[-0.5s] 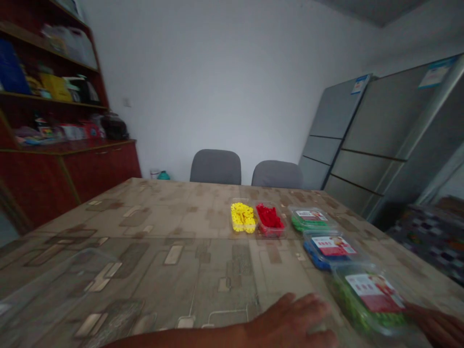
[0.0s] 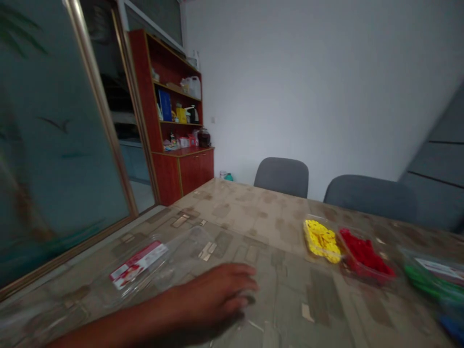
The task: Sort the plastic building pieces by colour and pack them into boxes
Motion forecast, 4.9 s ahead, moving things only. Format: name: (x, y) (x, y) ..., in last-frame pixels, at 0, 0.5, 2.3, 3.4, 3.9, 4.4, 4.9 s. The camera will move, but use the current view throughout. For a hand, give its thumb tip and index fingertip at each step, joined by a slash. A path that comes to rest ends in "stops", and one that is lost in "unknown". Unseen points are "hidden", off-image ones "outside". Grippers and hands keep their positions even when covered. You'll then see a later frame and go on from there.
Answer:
clear box of yellow pieces: (322, 240) (322, 240) (306, 248) (261, 313) (263, 319) stops
plain clear plastic lid: (187, 253) (187, 253) (187, 253) (187, 253) (187, 253) (188, 254) (195, 261)
left hand: (242, 301)/(257, 293) (177, 232)/(176, 236) unknown

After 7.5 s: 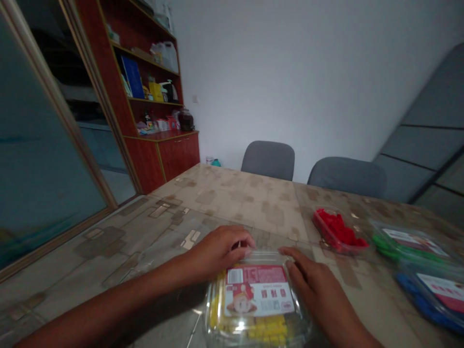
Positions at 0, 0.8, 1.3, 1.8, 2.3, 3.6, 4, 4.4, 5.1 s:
clear lid with red and white label: (257, 291) (252, 293) (263, 320) (254, 255) (253, 295) (249, 294) (250, 296) (249, 296) (255, 296)
left hand: (248, 252)/(251, 254) (226, 257)/(224, 263) (235, 285)/(244, 271) (236, 269)/(226, 268) (227, 260)/(232, 248) (228, 257)/(221, 262) (226, 260)/(222, 263) (227, 261)/(226, 265) outside/(262, 290)
right hand: (287, 260)/(275, 254) (280, 269)/(270, 278) (285, 268)/(271, 260) (287, 266)/(279, 249) (281, 262)/(274, 265) (278, 258)/(277, 281) (275, 259)/(278, 280) (276, 256)/(275, 278) (285, 291)/(274, 284)

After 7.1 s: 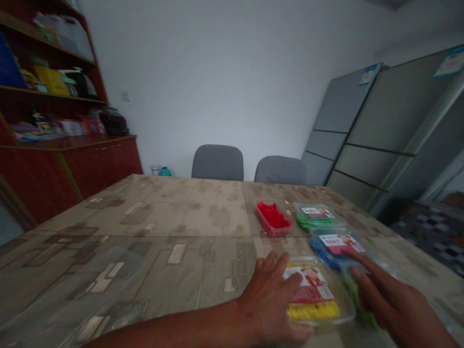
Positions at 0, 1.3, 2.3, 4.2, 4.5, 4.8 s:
lidded clear box of light green pieces: (370, 295) (398, 295) stops
clear box of yellow pieces: (312, 295) (325, 296) hidden (385, 250) stops
clear lid with red and white label: (308, 285) (321, 287) hidden (386, 245) stops
left hand: (318, 347)/(302, 281) outside/(315, 283) (362, 346)/(369, 300) unknown
right hand: (350, 271)/(338, 257) (426, 271)/(418, 275) unknown

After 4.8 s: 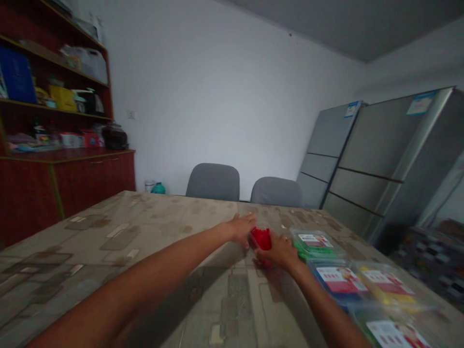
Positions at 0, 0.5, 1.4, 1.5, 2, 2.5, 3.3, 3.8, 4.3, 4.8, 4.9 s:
plain clear plastic lid: (46, 331) (46, 331) (46, 331) (46, 331) (67, 341) outside (175, 299) outside outside outside outside
clear box of red pieces: (261, 240) (240, 302) outside outside outside outside outside outside outside outside outside
left hand: (246, 250)/(260, 225) (221, 343)/(242, 265) (36, 338)/(57, 309) (30, 336)/(41, 319) (62, 294)/(59, 296) (87, 277)/(105, 251) outside/(138, 315) outside (131, 337)/(137, 318) stops
right hand: (258, 253)/(270, 235) outside/(235, 280) (222, 303)/(216, 294) (220, 306)/(214, 298) (223, 312)/(223, 318) (215, 312)/(214, 322) (195, 324)/(191, 298) (214, 312)/(219, 288) (223, 327)/(227, 295) (212, 300)/(208, 317) (211, 295)/(210, 321)

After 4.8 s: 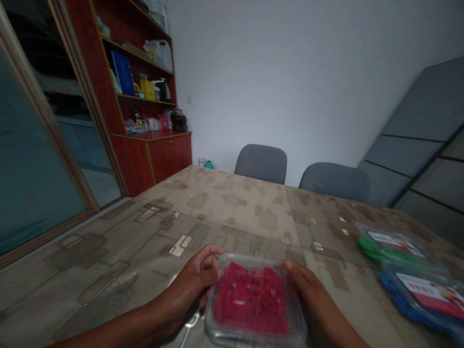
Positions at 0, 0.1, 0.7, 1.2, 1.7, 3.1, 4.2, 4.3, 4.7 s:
plain clear plastic lid: (254, 296) (254, 296) (254, 296) (255, 294) (254, 298) (256, 299) (260, 303) (256, 304) (256, 312)
clear box of red pieces: (254, 304) (253, 303) (253, 304) (253, 301) (254, 305) (255, 304) (260, 310) (257, 310) (255, 316)
left hand: (227, 268)/(224, 259) (226, 268)/(224, 259) (226, 268)/(227, 263) (228, 255)/(220, 263) (230, 256)/(224, 267) (234, 286)/(237, 253) outside/(256, 277) (242, 305)/(244, 263) (235, 276)/(224, 279)
right hand: (283, 264)/(276, 276) (281, 260)/(279, 279) (280, 260)/(276, 277) (279, 259)/(273, 274) (278, 255)/(280, 274) unknown

